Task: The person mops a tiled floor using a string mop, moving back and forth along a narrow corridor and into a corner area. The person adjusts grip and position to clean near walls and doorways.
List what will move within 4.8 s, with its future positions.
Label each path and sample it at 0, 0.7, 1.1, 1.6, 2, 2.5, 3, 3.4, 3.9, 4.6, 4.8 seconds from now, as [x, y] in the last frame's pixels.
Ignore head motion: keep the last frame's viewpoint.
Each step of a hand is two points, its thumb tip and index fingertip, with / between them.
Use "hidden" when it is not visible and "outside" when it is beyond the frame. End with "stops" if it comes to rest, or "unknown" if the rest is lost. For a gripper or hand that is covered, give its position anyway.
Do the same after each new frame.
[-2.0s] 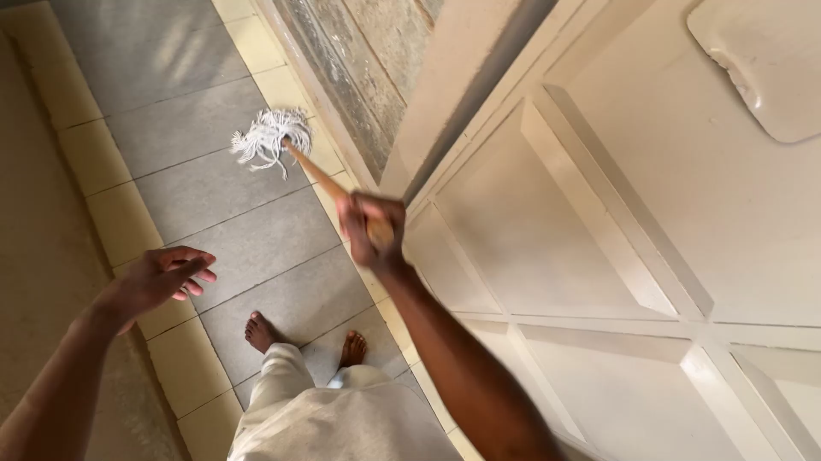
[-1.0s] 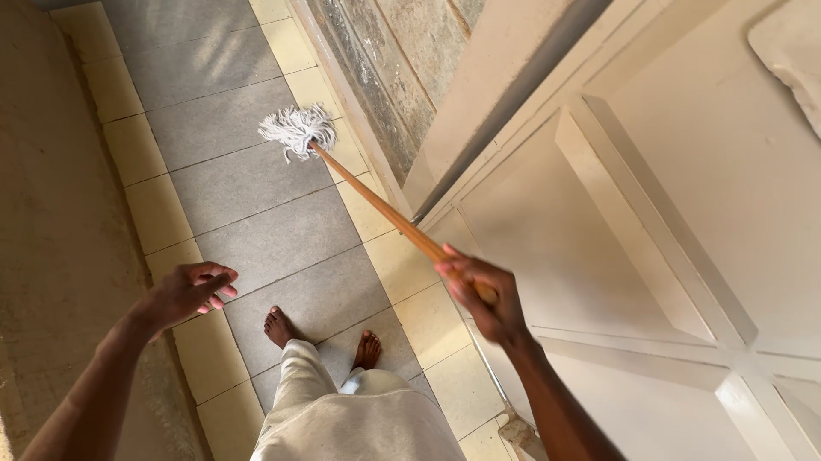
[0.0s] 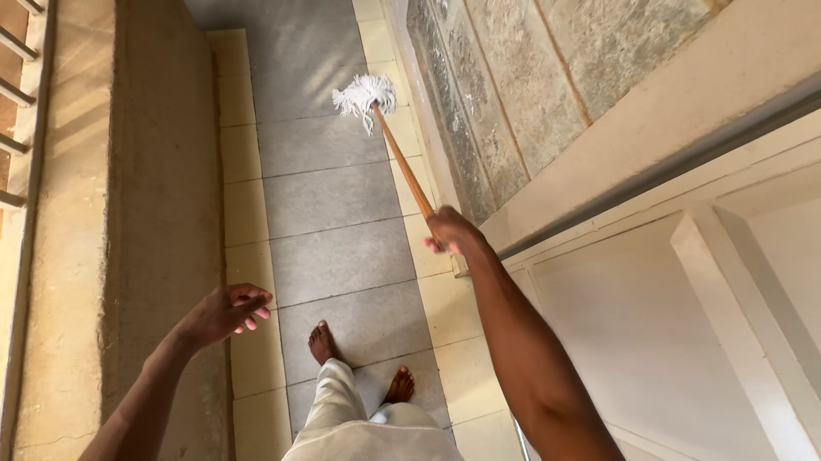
white string mop with wooden handle: [400, 159] [442, 217] [399, 152] [410, 190] [468, 261] [434, 197] [421, 183] [475, 253] [426, 202] [420, 194] [445, 226]
left hand: [267, 300]/[270, 299] [331, 294]/[331, 294] [280, 298]/[285, 299] [312, 289]/[313, 287] [342, 294]/[340, 298] [320, 302]/[321, 308] [288, 303]/[289, 305] [292, 261]/[295, 263] [289, 266]/[274, 251] [344, 239]/[343, 262] [328, 265]/[334, 261]
right hand: [431, 219]/[434, 222] [517, 316]/[522, 297] [444, 212]/[450, 208] [462, 270]/[465, 258] [570, 380]/[567, 352] [471, 244]/[471, 238] [458, 241]/[454, 235] [552, 341]/[548, 322] [459, 263]/[452, 258] [478, 284]/[481, 267] [524, 333]/[520, 311]

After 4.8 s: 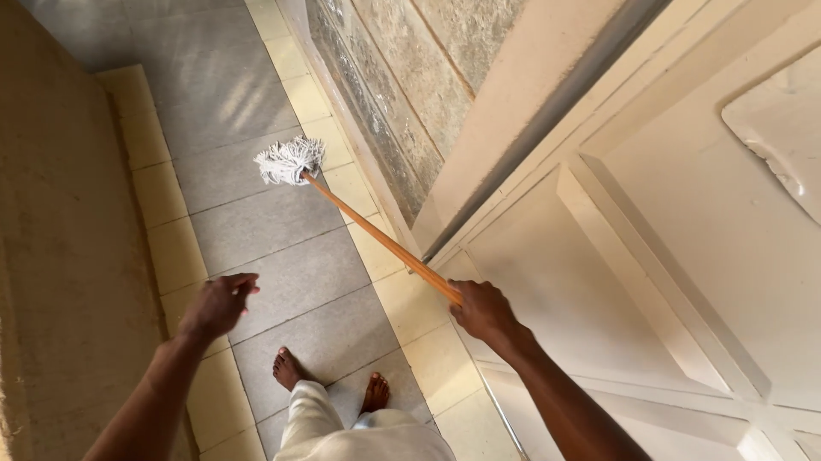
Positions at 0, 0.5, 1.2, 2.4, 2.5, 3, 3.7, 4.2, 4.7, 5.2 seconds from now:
white string mop with wooden handle: [362, 222] [310, 200] [277, 181] [222, 150] [219, 148] [257, 182] [208, 72] [204, 88] [204, 181] [219, 154]
left hand: [251, 285]/[259, 280] [253, 284]/[246, 266] [270, 294]/[241, 238] [173, 258]/[148, 216] [142, 246]/[115, 206] [154, 168]/[168, 179] [206, 121]/[213, 127] [223, 158]/[206, 111] [260, 224]/[265, 170] [276, 211]/[310, 196]
right hand: [455, 307]/[450, 287] [334, 266]/[330, 274] [308, 257]/[305, 260] [290, 207]/[285, 196] [295, 211]/[284, 193] [363, 275]/[361, 251] [273, 118]/[276, 124] [276, 138]/[274, 138] [258, 240]/[265, 252] [275, 221]/[280, 223]

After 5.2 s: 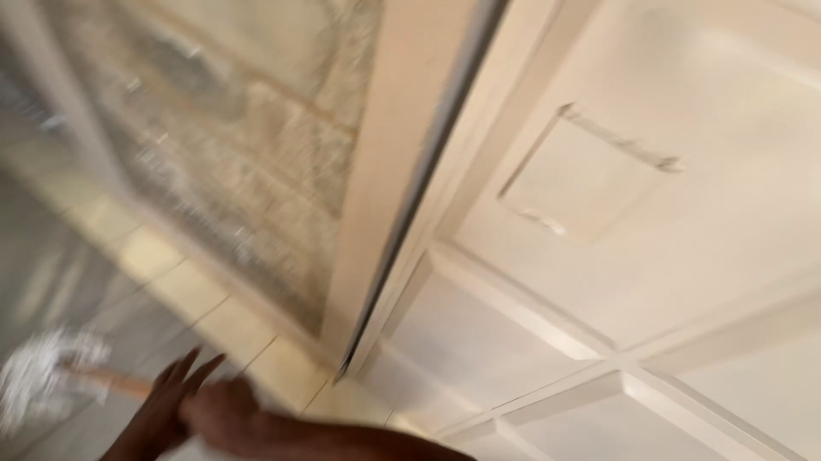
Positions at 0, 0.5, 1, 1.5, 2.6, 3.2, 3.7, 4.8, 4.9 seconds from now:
white string mop with wooden handle: [105, 378] [125, 386] outside outside outside [146, 453] outside [120, 384] [105, 370]
left hand: [183, 403]/[221, 366] [151, 414]/[123, 424] outside outside outside outside outside [223, 445]/[170, 458] [229, 423]/[175, 432]
right hand: [202, 416]/[206, 415] outside outside outside outside outside outside [174, 425]/[196, 414] [150, 410]/[168, 396]

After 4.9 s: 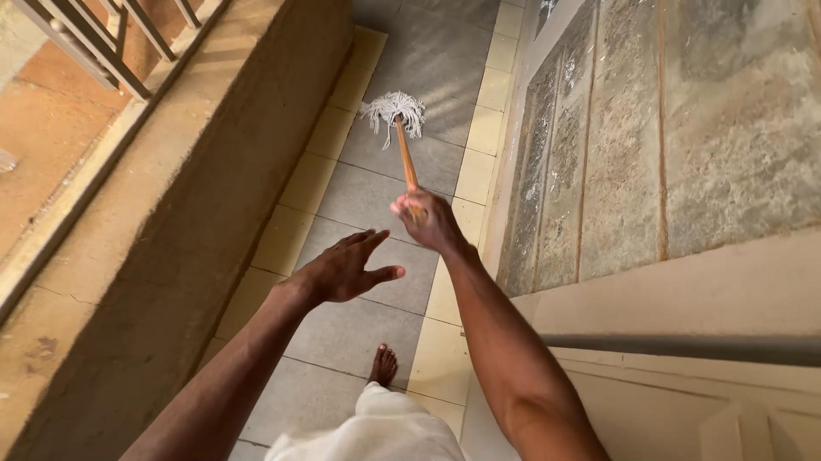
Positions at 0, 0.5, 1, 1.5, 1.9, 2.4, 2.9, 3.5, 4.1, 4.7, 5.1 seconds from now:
white string mop with wooden handle: [407, 160] [416, 201] [403, 213] [395, 154] [421, 215] [434, 223] [396, 179] [400, 275] [348, 199] [300, 239] [325, 198]
left hand: [406, 268]/[386, 233] [375, 284]/[366, 250] [360, 302]/[358, 282] [377, 289]/[373, 268] [395, 288]/[397, 267] [411, 297]/[412, 267] [374, 291]/[361, 240] [453, 360]/[441, 360] [371, 240]/[357, 247] [321, 296]/[296, 312] [352, 244]/[348, 247]
right hand: [393, 207]/[407, 212] [414, 285]/[433, 294] [406, 314]/[416, 327] [376, 212]/[391, 214] [419, 310]/[426, 323] [445, 310]/[446, 327] [381, 232]/[401, 254] unknown

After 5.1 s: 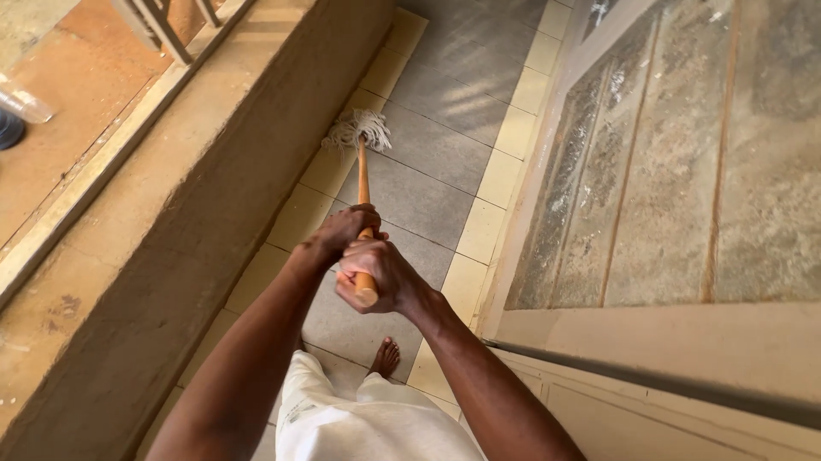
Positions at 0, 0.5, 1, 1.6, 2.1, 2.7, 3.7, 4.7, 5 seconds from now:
white string mop with wooden handle: [363, 187] [429, 257] [446, 227] [429, 221] [406, 412] [447, 290] outside [486, 285] [456, 417]
left hand: [381, 236]/[375, 238] [374, 274]/[367, 228] [391, 274]/[386, 240] [358, 303]/[356, 258] [316, 373]/[330, 317] [326, 409]/[327, 344] outside/[404, 403] [307, 383]/[302, 317] [303, 410]/[313, 337]
right hand: [338, 284]/[362, 290] [428, 378]/[460, 403] [447, 324]/[461, 346] [410, 281]/[429, 303] outside [422, 360]/[435, 379] outside [454, 329]/[469, 358] outside

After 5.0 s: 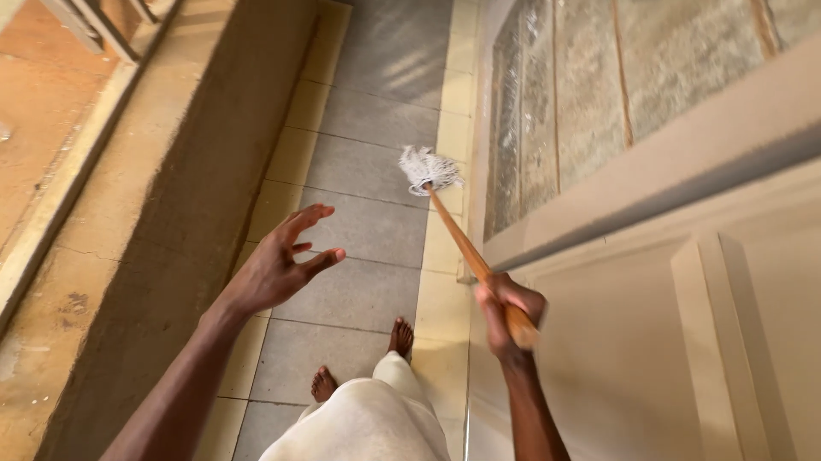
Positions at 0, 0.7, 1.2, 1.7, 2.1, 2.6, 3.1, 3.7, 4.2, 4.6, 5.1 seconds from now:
white string mop with wooden handle: [460, 239] [478, 252] [455, 149] [427, 230] [410, 292] [375, 182] [381, 195] [396, 263] [329, 191] [386, 267] [397, 246]
left hand: [341, 255]/[333, 209] [355, 253]/[352, 219] [382, 230]/[373, 194] [329, 250]/[320, 212] [313, 275]/[311, 238] [334, 268]/[326, 236] [335, 256]/[324, 215] [340, 267]/[336, 227] [306, 275]/[295, 237] [309, 280]/[305, 243] [337, 261]/[336, 225]
right hand: [483, 287]/[494, 320] [551, 340]/[544, 367] [433, 191]/[435, 193] [422, 309]/[434, 326] [482, 415]/[488, 438] [387, 228]/[391, 243] [402, 250]/[411, 260] [500, 349]/[503, 367] [371, 225]/[375, 244] [461, 353]/[478, 362] [468, 324]/[489, 342]

